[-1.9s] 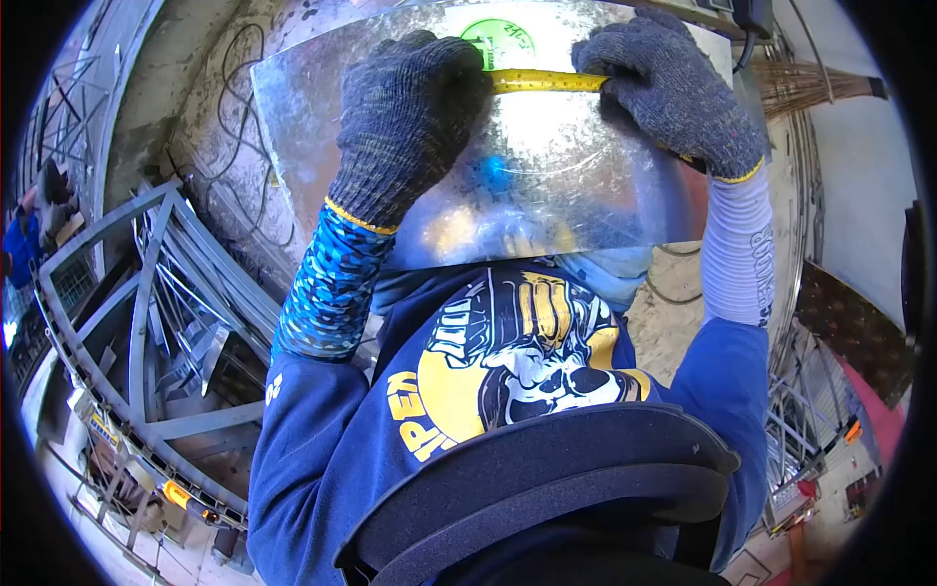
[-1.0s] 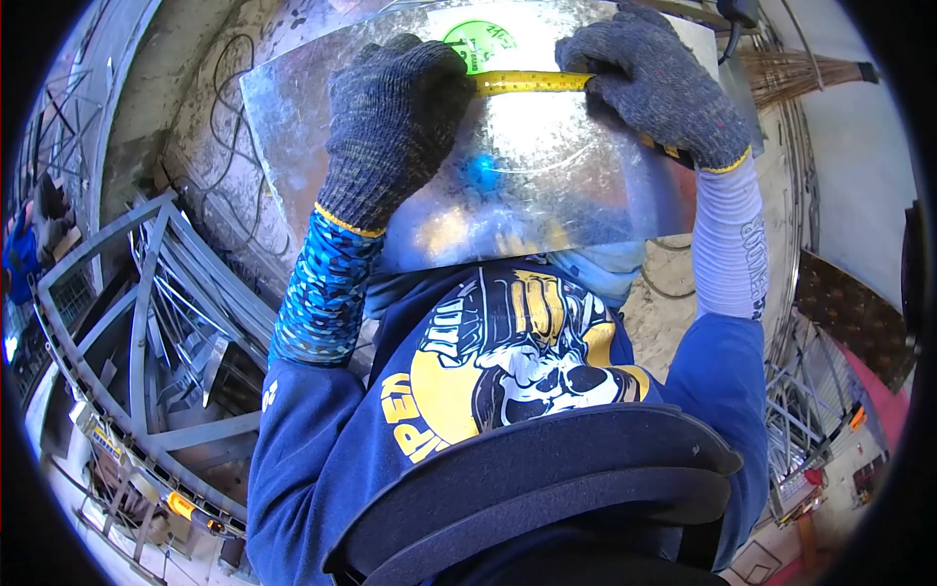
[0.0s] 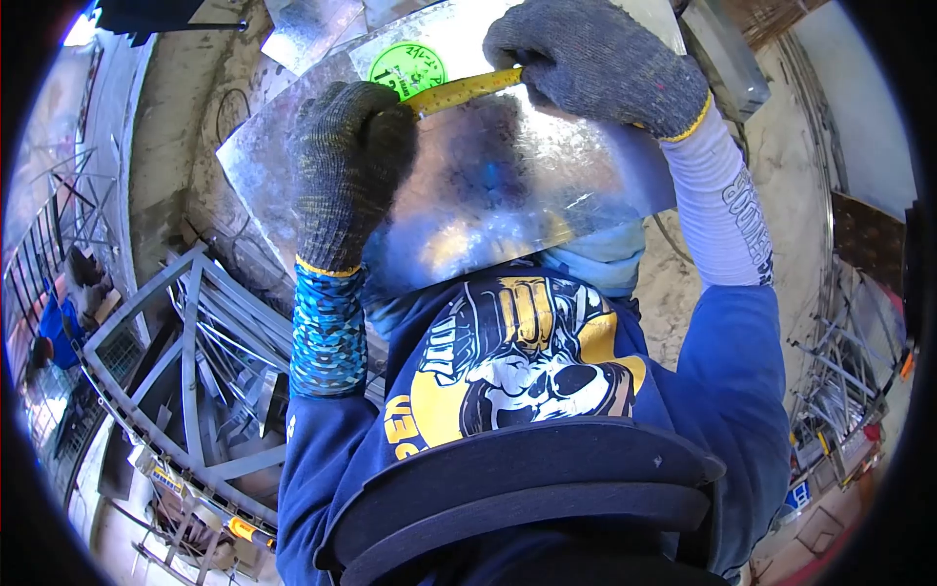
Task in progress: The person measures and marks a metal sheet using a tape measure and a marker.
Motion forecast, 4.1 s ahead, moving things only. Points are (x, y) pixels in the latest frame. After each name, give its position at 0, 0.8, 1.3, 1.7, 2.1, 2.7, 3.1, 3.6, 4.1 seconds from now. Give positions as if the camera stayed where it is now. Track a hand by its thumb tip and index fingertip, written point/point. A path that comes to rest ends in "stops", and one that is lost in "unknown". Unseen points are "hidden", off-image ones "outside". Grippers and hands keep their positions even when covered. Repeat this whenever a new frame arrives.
yellow and black tape measure: (483, 84) (481, 90) (489, 95) (482, 94) (486, 93) (524, 88) (553, 79) (534, 74) (533, 77)
left hand: (406, 114)/(391, 105) (387, 115)/(383, 101) (393, 114)/(386, 108) (390, 112)/(380, 111) (398, 113)/(389, 109) (399, 114)/(392, 110) (398, 111)/(391, 109) (400, 115)/(389, 113) (391, 125)/(385, 113)
right hand: (541, 70)/(526, 61) (544, 79)/(526, 58) (551, 88)/(529, 66) (539, 80)/(526, 68) (541, 79)/(528, 70) (576, 94)/(570, 67) (636, 140)/(675, 68) (639, 125)/(667, 52) (681, 62)/outside

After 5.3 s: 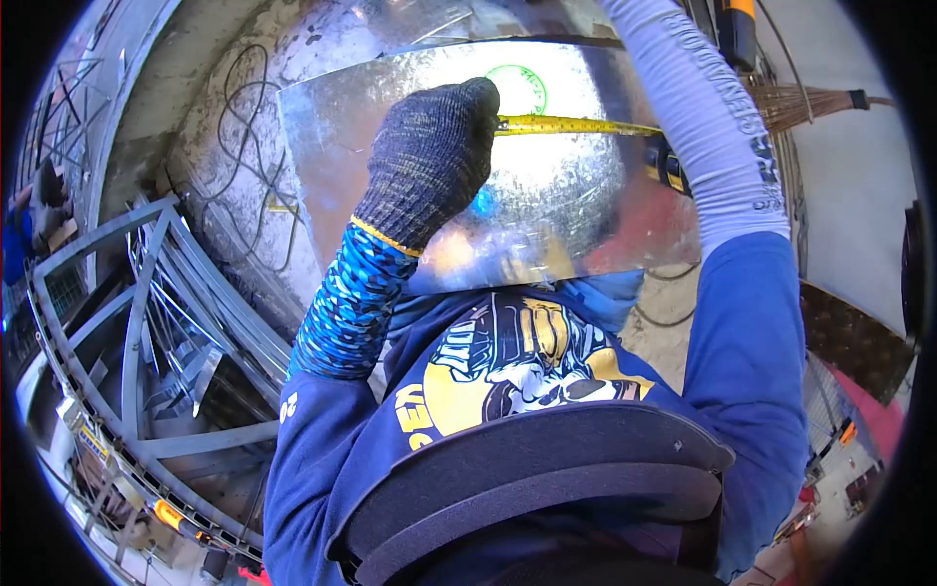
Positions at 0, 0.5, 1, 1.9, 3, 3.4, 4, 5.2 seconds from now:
yellow and black tape measure: hidden hidden (603, 129) (626, 139) (581, 127) (585, 129) (580, 132) (575, 132)
white marker pen: hidden hidden hidden (663, 281) (638, 152) (633, 160) (641, 155) (625, 155)

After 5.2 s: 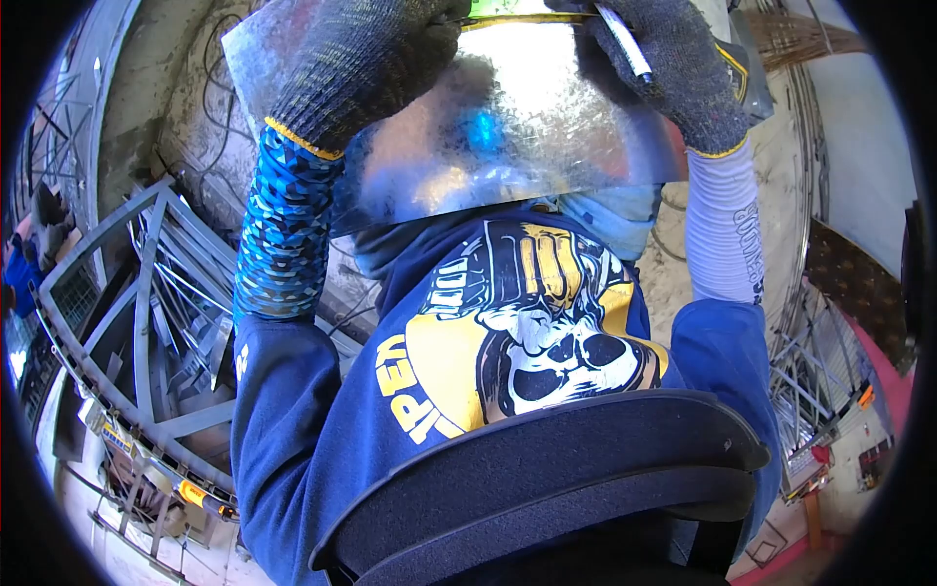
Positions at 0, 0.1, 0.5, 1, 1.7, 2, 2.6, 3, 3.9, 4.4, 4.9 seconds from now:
white marker pen: (625, 42) (626, 40) (676, 70) (655, 94) (630, 60) (624, 67) (624, 55) (629, 51) (622, 55) stops
left hand: (447, 21)/(437, 19) (445, 21)/(435, 22) (446, 21)/(440, 15) (447, 24)/(440, 20) (448, 30)/(442, 27) (453, 35)/(443, 31) (448, 26)/(445, 17) (450, 32)/(446, 29) (466, 37)/(455, 35) (479, 31)/(479, 28) (483, 24)/(480, 24)
right hand: (593, 36)/(577, 3) (593, 37)/(579, 3) (610, 21)/outside (608, 28)/(636, 12) (612, 36)/(601, 15) (597, 27)/(593, 16) (612, 23)/(594, 16) (593, 22)/(584, 11) (592, 30)/(582, 10) (591, 38)/(581, 12) (591, 48)/(582, 15)

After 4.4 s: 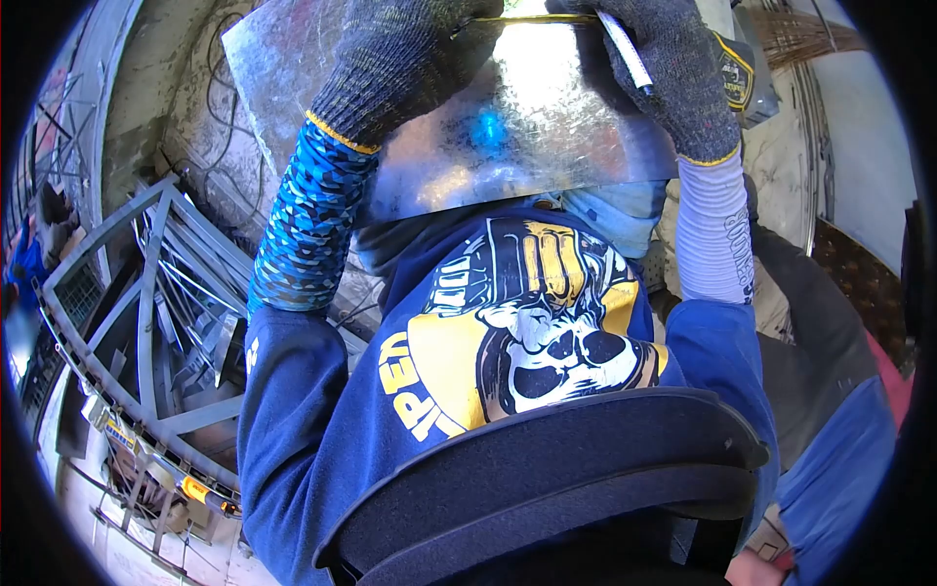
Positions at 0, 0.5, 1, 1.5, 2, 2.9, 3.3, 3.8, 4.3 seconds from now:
yellow and black tape measure: (564, 18) (564, 18) (582, 19) (622, 24) (623, 24) (621, 23) (550, 19) (525, 22) (533, 19)
white marker pen: (625, 50) (626, 53) (721, 132) (601, 101) (587, 100) (584, 100) (620, 75) (600, 69) (599, 69)
left hand: (480, 26)/(480, 22) (483, 18)/(480, 18) (483, 19)/(476, 22) (485, 22)/(475, 26) (483, 23)/(473, 23) (485, 22)/(472, 23) (485, 24)/(478, 24) (477, 52)/outside (469, 33)/(457, 12)
right hand: (594, 31)/(584, 6) (595, 43)/(585, 9) (631, 51)/(629, 14) (534, 72)/(561, 61) (526, 75)/(546, 61) (524, 75)/(544, 61) (577, 17)/(583, 5) (565, 21)/(564, 21) (550, 21)/(547, 4)

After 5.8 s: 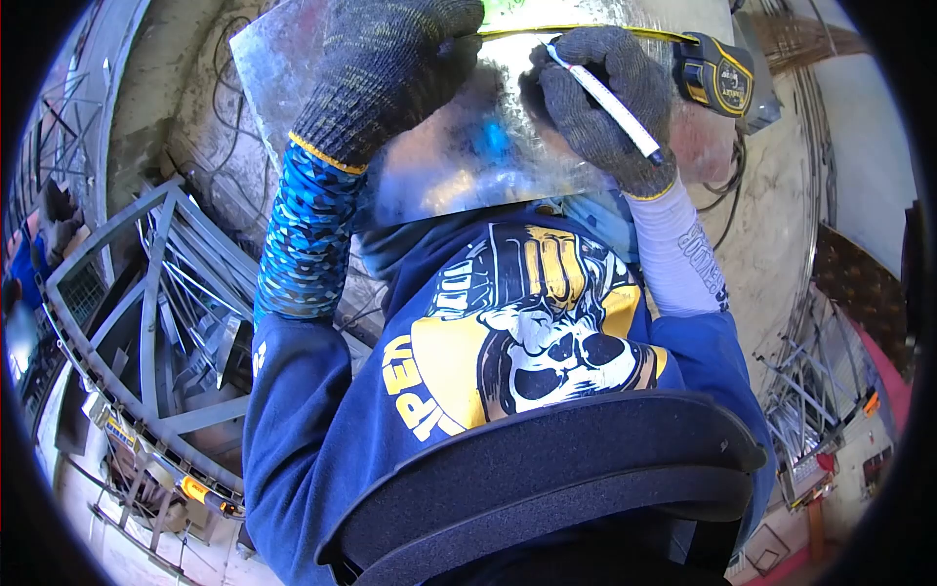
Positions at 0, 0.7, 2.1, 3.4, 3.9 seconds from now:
white marker pen: (606, 101) (583, 119) stops
right hand: (539, 74)/(556, 56) (522, 95)/(536, 68) (520, 90)/(535, 69) stops

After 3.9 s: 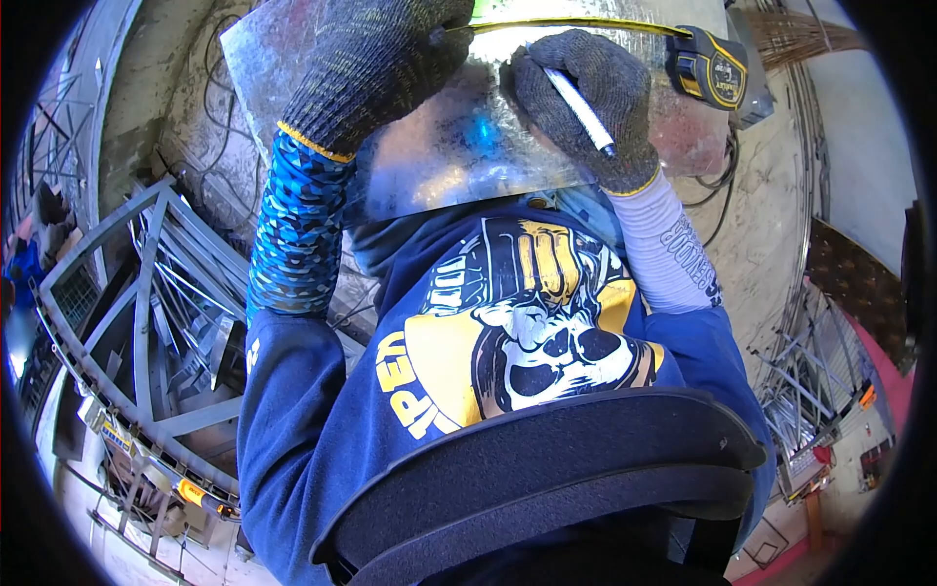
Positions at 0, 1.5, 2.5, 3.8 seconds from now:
yellow and black tape measure: (600, 22) (616, 27) (611, 26) outside
white marker pen: (578, 107) (593, 114) (729, 95) (727, 21)
left hand: (453, 30)/(439, 29) (462, 30)/(442, 30) (469, 32)/(458, 18) outside
right hand: (513, 80)/(528, 63) (527, 89)/(546, 75) (671, 60)/(738, 38) outside

